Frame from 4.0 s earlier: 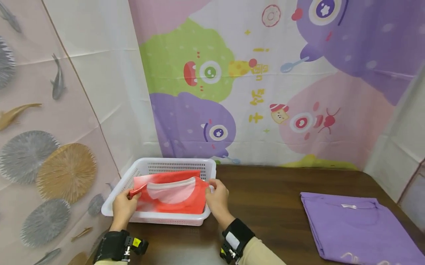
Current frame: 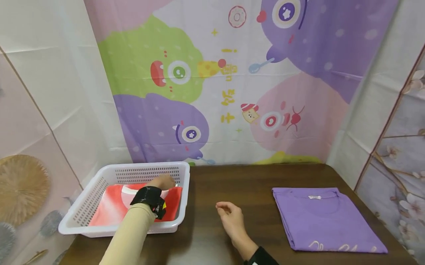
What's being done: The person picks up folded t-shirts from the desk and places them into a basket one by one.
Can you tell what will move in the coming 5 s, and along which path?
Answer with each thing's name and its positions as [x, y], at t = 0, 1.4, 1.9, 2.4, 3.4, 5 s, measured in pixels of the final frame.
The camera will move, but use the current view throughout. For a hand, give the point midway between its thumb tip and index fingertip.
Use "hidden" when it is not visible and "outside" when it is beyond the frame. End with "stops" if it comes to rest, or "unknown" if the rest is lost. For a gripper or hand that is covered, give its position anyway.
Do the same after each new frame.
red and white folded t-shirt: [133, 202] [141, 206] stops
purple folded t-shirt: [324, 219] [324, 219] [325, 219] [320, 220] [298, 230] [251, 244]
left hand: [173, 183] [279, 223] [289, 227] unknown

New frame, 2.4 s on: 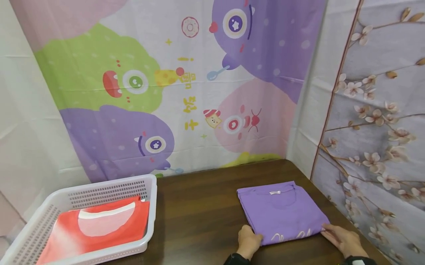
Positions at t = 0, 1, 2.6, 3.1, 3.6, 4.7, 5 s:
purple folded t-shirt: [282, 213] [263, 226] [220, 248] [218, 248] [218, 249] [216, 243] [215, 242]
right hand: [314, 222] [290, 221] [250, 244] [242, 228] [235, 223] [236, 213] [236, 213]

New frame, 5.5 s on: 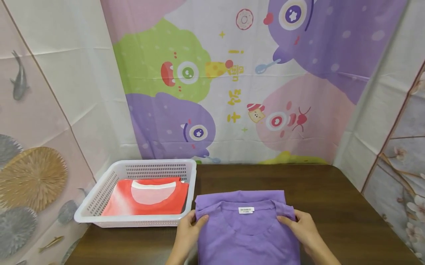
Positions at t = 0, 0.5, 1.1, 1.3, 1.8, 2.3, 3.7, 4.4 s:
purple folded t-shirt: [247, 233] [237, 230] [219, 224] [210, 221] [183, 214] [156, 198] [134, 182] [133, 189]
left hand: [206, 210] [195, 206] [174, 200] [164, 198] [136, 192] [108, 177] [88, 162] [90, 178]
right hand: [273, 212] [266, 211] [253, 208] [245, 205] [223, 201] [202, 186] [175, 171] [172, 180]

